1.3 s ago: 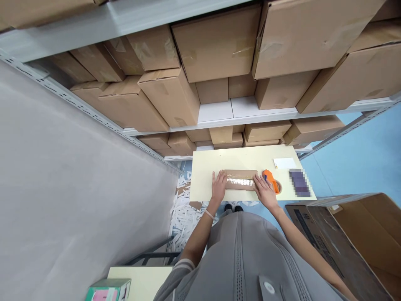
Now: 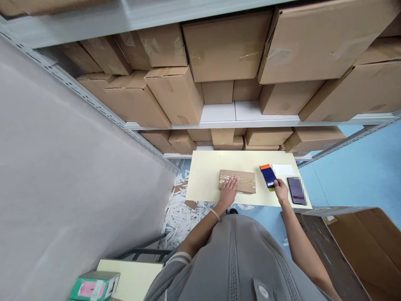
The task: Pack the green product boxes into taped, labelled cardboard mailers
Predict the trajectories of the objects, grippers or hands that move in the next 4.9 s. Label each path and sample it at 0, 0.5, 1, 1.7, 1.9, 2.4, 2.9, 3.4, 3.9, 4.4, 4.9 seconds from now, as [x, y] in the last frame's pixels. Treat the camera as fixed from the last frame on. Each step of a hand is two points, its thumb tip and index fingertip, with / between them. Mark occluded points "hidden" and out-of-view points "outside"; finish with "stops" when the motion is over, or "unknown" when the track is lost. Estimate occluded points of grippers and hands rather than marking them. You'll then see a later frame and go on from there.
orange and blue tape dispenser: [268, 176] [247, 177] [246, 178] [244, 178] [243, 178] [249, 178] [248, 178] [246, 178] [247, 179] [248, 178] [283, 179]
left hand: [237, 192]/[240, 180] [237, 192]/[239, 184] [232, 175]/[236, 177] [234, 181]/[234, 177] [233, 179]/[233, 176] [215, 174]/[211, 172] [219, 177]/[218, 174] [219, 179]/[214, 178] [233, 180]/[231, 170] stops
right hand: [275, 179]/[272, 182] [253, 169]/[260, 178] [254, 170]/[262, 178] [250, 168]/[260, 177] [249, 169]/[260, 178] [255, 169]/[265, 177] [253, 168]/[264, 176] [251, 168]/[262, 176] [250, 169]/[263, 175] [250, 168]/[264, 175] [286, 168]/[297, 180]

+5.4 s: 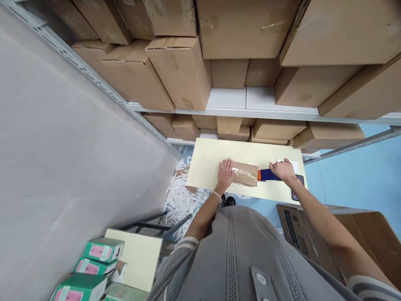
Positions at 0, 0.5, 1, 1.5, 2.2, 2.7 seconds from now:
orange and blue tape dispenser: [271, 175] [268, 190] [276, 185] [266, 182] [268, 185] [268, 185]
left hand: [234, 171]/[233, 160] [234, 171]/[233, 160] [234, 171]/[233, 161] [235, 167]/[232, 157] [240, 166]/[238, 158] [227, 165]/[227, 156]
right hand: [270, 165]/[275, 172] [275, 180]/[276, 185] [280, 182]/[280, 190] [269, 172]/[270, 172] [243, 164]/[246, 160] [261, 168]/[260, 162]

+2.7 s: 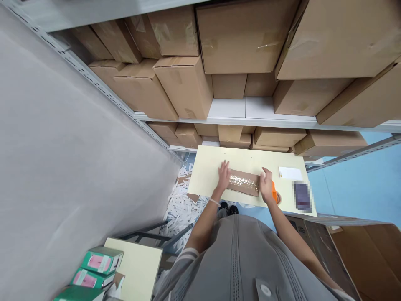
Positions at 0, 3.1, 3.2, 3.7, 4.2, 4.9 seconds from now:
brown cardboard mailer: [242, 182] [235, 178] [235, 177] [232, 175] [234, 175] [235, 176]
left hand: [228, 172]/[229, 164] [217, 173]/[217, 171] [216, 171]/[217, 168] [220, 177]/[215, 173] [218, 182]/[216, 176] [222, 180]/[218, 172]

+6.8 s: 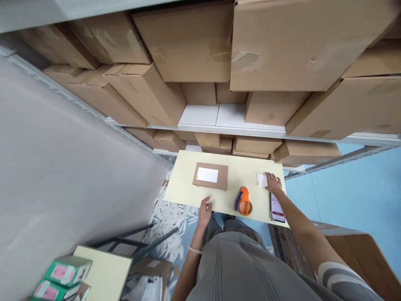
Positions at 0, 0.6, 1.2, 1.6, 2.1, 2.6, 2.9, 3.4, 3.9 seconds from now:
strip of white labels: [264, 180] [265, 178] [265, 179] [266, 179] [268, 180] [267, 178] [266, 180] [254, 184] [254, 184]
white shipping label: hidden hidden hidden hidden [254, 177] [246, 176] [218, 169] [188, 164] [162, 170]
left hand: [210, 203]/[209, 199] [232, 196]/[234, 191] [246, 199]/[250, 198] [246, 194]/[249, 192] [248, 172]/[248, 173] [236, 174]/[237, 177] [211, 169]/[211, 170] [179, 166]/[181, 163] [151, 171]/[149, 166]
right hand: [267, 188]/[265, 174] [271, 183]/[267, 181] [272, 186]/[267, 175] [269, 179]/[267, 180] [259, 173]/[258, 176] [256, 166]/[254, 170] [261, 164]/[260, 168] [211, 160]/[209, 163] [180, 171]/[185, 173]

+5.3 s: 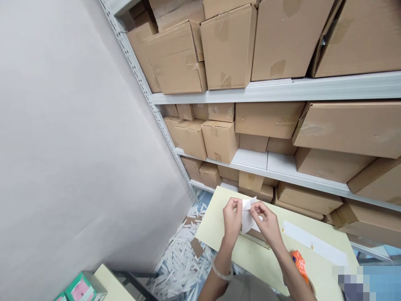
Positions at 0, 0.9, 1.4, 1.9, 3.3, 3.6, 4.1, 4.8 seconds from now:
white shipping label: [246, 215] [185, 211] [177, 236] [171, 257] [276, 201] [289, 202] [257, 204] [256, 216]
label backing paper: [253, 207] [257, 188] [202, 177] [179, 190] hidden hidden hidden hidden
left hand: [241, 201]/[242, 205] [176, 216]/[177, 217] [165, 243]/[167, 243] [158, 264]/[161, 267] [281, 222]/[271, 206] [270, 216]/[260, 200] [234, 198]/[236, 195] [246, 211]/[243, 207]
right hand: [251, 208]/[251, 213] [265, 182]/[264, 184] [204, 170]/[205, 173] [184, 189]/[181, 187] [287, 207]/[285, 202] [301, 206]/[299, 202] [265, 207]/[266, 201] [263, 215]/[265, 209]

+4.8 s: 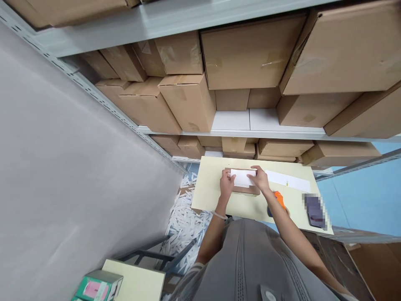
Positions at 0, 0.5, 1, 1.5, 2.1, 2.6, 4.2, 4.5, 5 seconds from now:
brown cardboard mailer: [242, 183] [241, 180] [241, 180] [242, 181] [242, 181] [242, 181] [235, 183] [233, 178] [251, 201]
white shipping label: [243, 177] [237, 179] [237, 179] [239, 180] [239, 180] [239, 181] [232, 180] [230, 177] [246, 202]
left hand: [234, 176]/[231, 173] [230, 180]/[230, 176] [229, 179]/[229, 177] [228, 180]/[223, 176] [237, 188]/[237, 177] [235, 186]/[234, 175] [216, 187]/[220, 183] [212, 187]/[215, 182] [225, 217]/[225, 209]
right hand: [249, 175]/[250, 169] [245, 179]/[244, 177] [245, 178]/[246, 175] [250, 175]/[256, 170] [238, 187]/[239, 176] [242, 192]/[245, 180] [252, 192]/[250, 188] [252, 192]/[250, 186] [288, 224]/[277, 209]

